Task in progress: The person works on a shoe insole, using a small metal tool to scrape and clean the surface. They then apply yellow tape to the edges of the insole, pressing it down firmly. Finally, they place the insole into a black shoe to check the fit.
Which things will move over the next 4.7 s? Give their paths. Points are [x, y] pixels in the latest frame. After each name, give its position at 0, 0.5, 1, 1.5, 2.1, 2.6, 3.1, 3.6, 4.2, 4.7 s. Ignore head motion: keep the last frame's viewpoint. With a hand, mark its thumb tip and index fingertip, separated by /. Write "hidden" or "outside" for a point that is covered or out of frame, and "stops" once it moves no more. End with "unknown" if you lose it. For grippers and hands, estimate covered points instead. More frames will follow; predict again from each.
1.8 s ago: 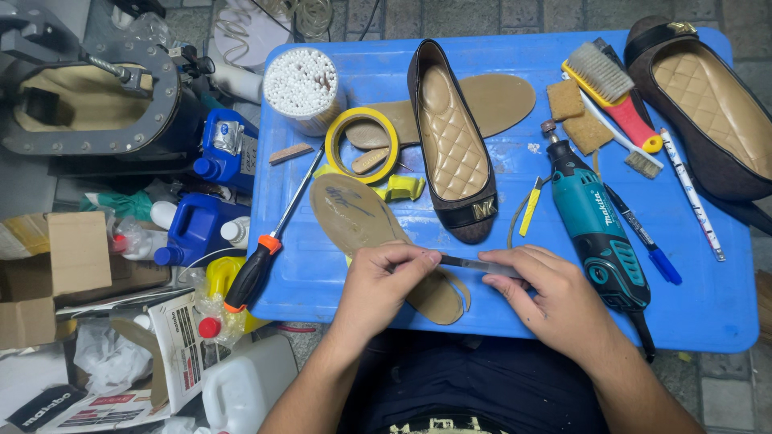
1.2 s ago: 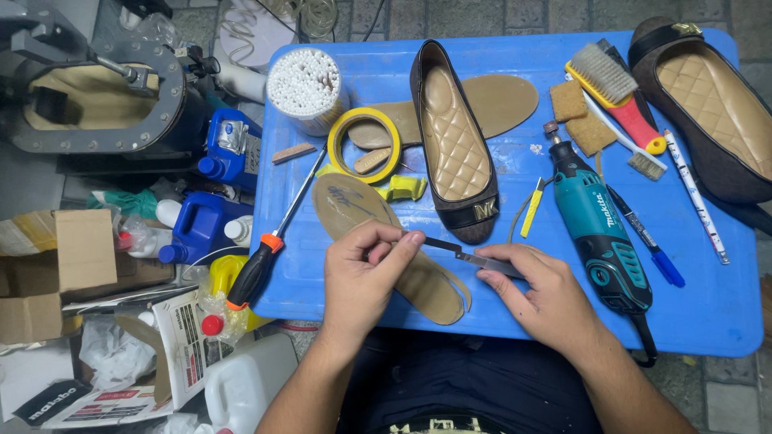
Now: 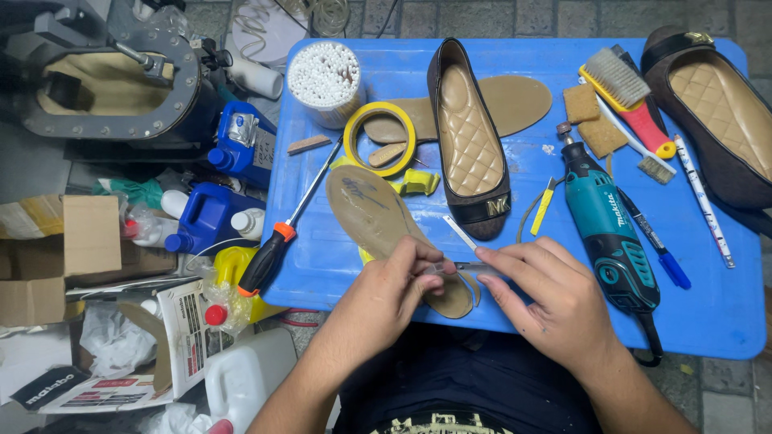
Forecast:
small clear plastic blade case: [468, 268] [458, 277] [475, 289] [458, 278] [401, 267] hidden hidden hidden hidden hidden
thin metal blade: [460, 231] [460, 231] [460, 231] [460, 231] [460, 231] [460, 231] [460, 231] [462, 242] [475, 256] [469, 250]
roll of yellow tape: [379, 139] [379, 139] [379, 139] [379, 139] [379, 139] [379, 139] [379, 139] [383, 132] [375, 126] [325, 154]
left hand: [439, 276]/[436, 257] [441, 288]/[443, 267] [479, 316]/[465, 295] [459, 298]/[443, 275] [384, 274]/[378, 262] outside [60, 96]/[46, 97] [407, 160]/[400, 156] [401, 136]/[379, 127] [314, 187]/[298, 184]
right hand: [483, 281]/[482, 250] [479, 286]/[476, 261] [483, 298]/[477, 279] [471, 288]/[470, 268] [446, 287]/[440, 241] [486, 241]/[487, 214] [511, 262]/[521, 254] [484, 262]/[492, 260] [498, 276]/[508, 269] [454, 229]/[460, 189]

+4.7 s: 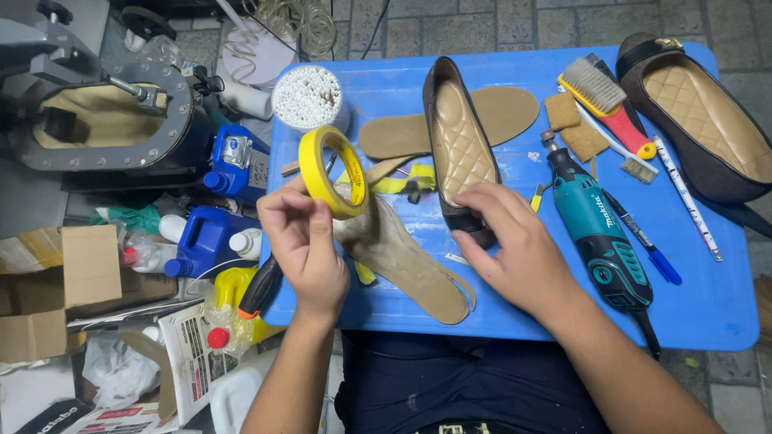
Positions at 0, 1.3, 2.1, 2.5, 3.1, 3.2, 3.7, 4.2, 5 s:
thin metal blade: [457, 258] [457, 258] [457, 258] [490, 264] [428, 248] [428, 248] [421, 250] stops
roll of yellow tape: [332, 172] [474, 271] [413, 269] [419, 266] [419, 261] [417, 260] [411, 262] [417, 266] [424, 276]
left hand: [321, 203]/[306, 201] [444, 284]/[434, 276] [397, 262]/[385, 256] [412, 270]/[404, 259] [421, 263]/[413, 251] [421, 260]/[411, 248] [414, 256]/[403, 248] [420, 269]/[417, 243] [420, 264]/[412, 251]
right hand: [458, 239]/[462, 200] [468, 269]/[474, 212] [505, 274]/[513, 255] [515, 286]/[523, 277] [443, 263]/[442, 243] [446, 263]/[446, 237] [441, 267]/[447, 240] [442, 263]/[455, 235] [438, 261]/[438, 251]

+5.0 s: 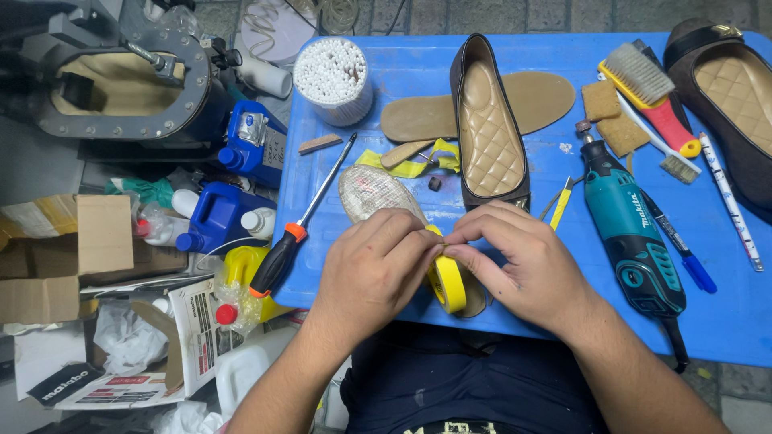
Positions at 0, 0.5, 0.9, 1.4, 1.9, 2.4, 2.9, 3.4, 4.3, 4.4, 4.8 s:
thin metal blade: [443, 245] [437, 263] [445, 269] [444, 220] [427, 244] [431, 270] [421, 247] [427, 298] [433, 253] [435, 253] [448, 248]
roll of yellow tape: [444, 271] [432, 266] [432, 225] [469, 277] [444, 241] [433, 258] [437, 281] [404, 252] [435, 247] stops
left hand: [437, 256]/[429, 244] [443, 222]/[419, 207] [441, 226]/[406, 199] [437, 304]/[421, 293] [432, 245]/[433, 184] [427, 232]/[451, 212] [449, 314]/[340, 256] [411, 209]/[372, 160] [418, 280]/[426, 233] [432, 273]/[427, 243] [446, 256]/[439, 240]
right hand: [455, 254]/[456, 244] [454, 267]/[453, 254] [456, 277]/[460, 264] [491, 233]/[490, 218] [471, 254]/[471, 248] [463, 276]/[466, 266] [471, 260]/[470, 253] [464, 296]/[462, 291] [466, 259]/[464, 250] [466, 259]/[465, 250] [460, 258]/[461, 241]

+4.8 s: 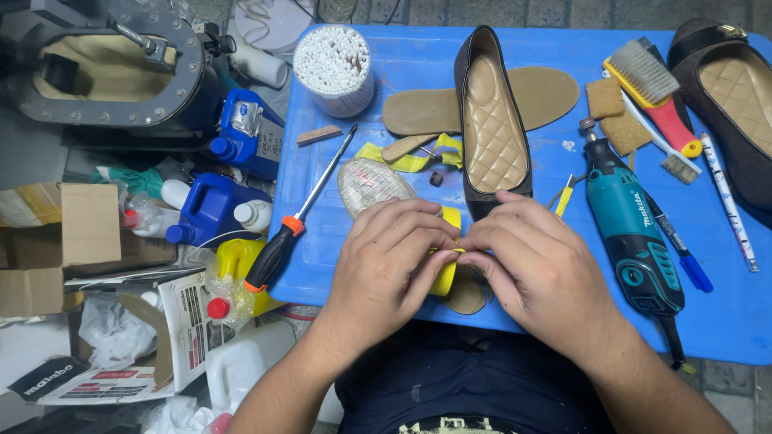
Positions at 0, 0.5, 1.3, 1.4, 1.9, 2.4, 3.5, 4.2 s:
thin metal blade: [456, 250] [450, 241] [469, 237] [464, 265] [455, 251] [453, 264] [472, 255] [468, 255]
roll of yellow tape: [445, 252] [455, 242] [439, 265] [433, 261] [434, 314] [395, 242] [436, 269] [453, 273]
left hand: [454, 258]/[447, 242] [454, 238]/[464, 182] [446, 296]/[409, 138] [436, 278]/[419, 137] [445, 349]/[372, 164] [428, 248]/[268, 139] [445, 261]/[434, 250] [484, 311]/[471, 232]
right hand: [467, 260]/[469, 243] [477, 243]/[486, 231] [491, 238]/[492, 231] [486, 266]/[486, 255] [483, 246]/[481, 239] [476, 264]/[471, 257] [474, 277]/[478, 236] [485, 263]/[481, 251]

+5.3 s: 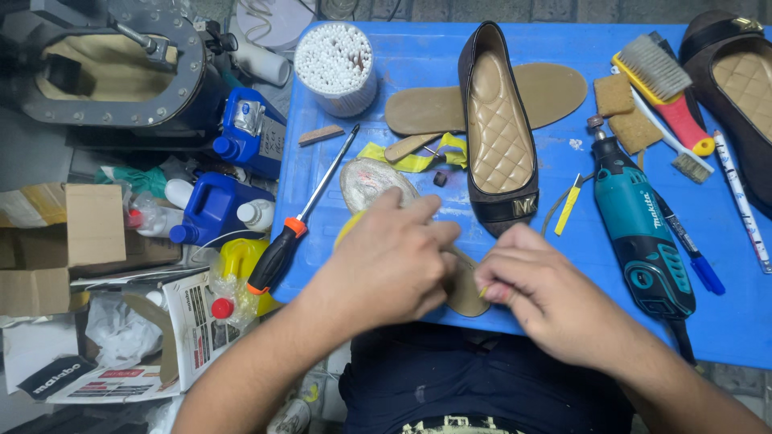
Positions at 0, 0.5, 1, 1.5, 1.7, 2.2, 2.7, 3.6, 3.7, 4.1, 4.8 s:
thin metal blade: [484, 291] [559, 242] [535, 249] [564, 202] [532, 231] [494, 278] [500, 271] [508, 288] [504, 280] [493, 282] [499, 297]
roll of yellow tape: [352, 229] [438, 45] [423, 46] [418, 52] stops
tan insole with pen marks and partly cut edge: [379, 184] [379, 184] [379, 184] [379, 184] [379, 184] [406, 234] [408, 243] [420, 234] [422, 237] [428, 245] [442, 260]
left hand: [439, 294]/[427, 267] outside [430, 2]/[424, 0] [441, 43]/[438, 32] [434, 210]/[400, 213] [449, 322]/[406, 263] [401, 275]/[375, 255] [445, 251]/[414, 218] [445, 254]/[416, 220] [454, 272]/[418, 231] [453, 275]/[436, 232]
right hand: [501, 289]/[495, 282] [565, 231]/[559, 217] [574, 240]/[578, 222] [575, 224]/[586, 223] [538, 245]/[537, 222] [500, 280]/[488, 279] [505, 279]/[489, 278] [514, 286]/[515, 271] [509, 281]/[511, 265] [497, 282]/[508, 272] [509, 310]/[517, 303]

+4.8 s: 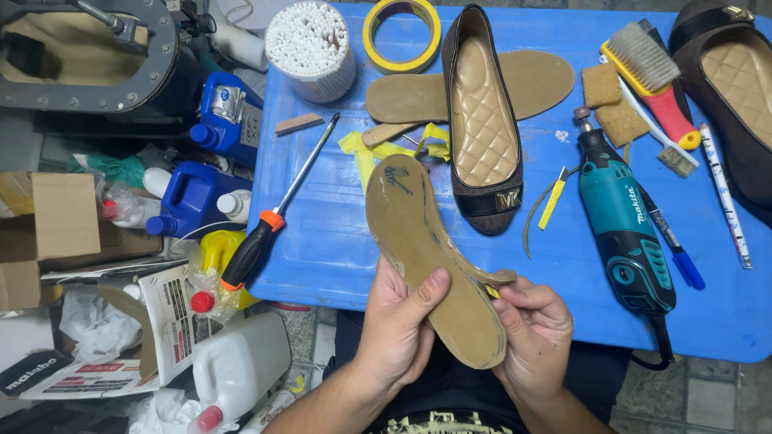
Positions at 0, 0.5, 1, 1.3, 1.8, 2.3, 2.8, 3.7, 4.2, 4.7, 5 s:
tan insole with pen marks and partly cut edge: [428, 257] [434, 260] [429, 235] [430, 226] [434, 219] [438, 214] [437, 212] [448, 212] [449, 212] stops
left hand: [441, 271]/[426, 225] [438, 273]/[433, 235] [453, 275]/[429, 225] [450, 267]/[427, 220] [451, 244]/[434, 215] [465, 255]/[442, 222] [469, 261]/[450, 230] [473, 266]/[453, 226] [474, 266]/[457, 226] stops
right hand: [500, 303]/[509, 297] [501, 302]/[506, 285] [492, 290]/[492, 276] [492, 286]/[493, 275] [491, 278]/[493, 272] [499, 272]/[498, 270] [498, 270]/[498, 267] stops

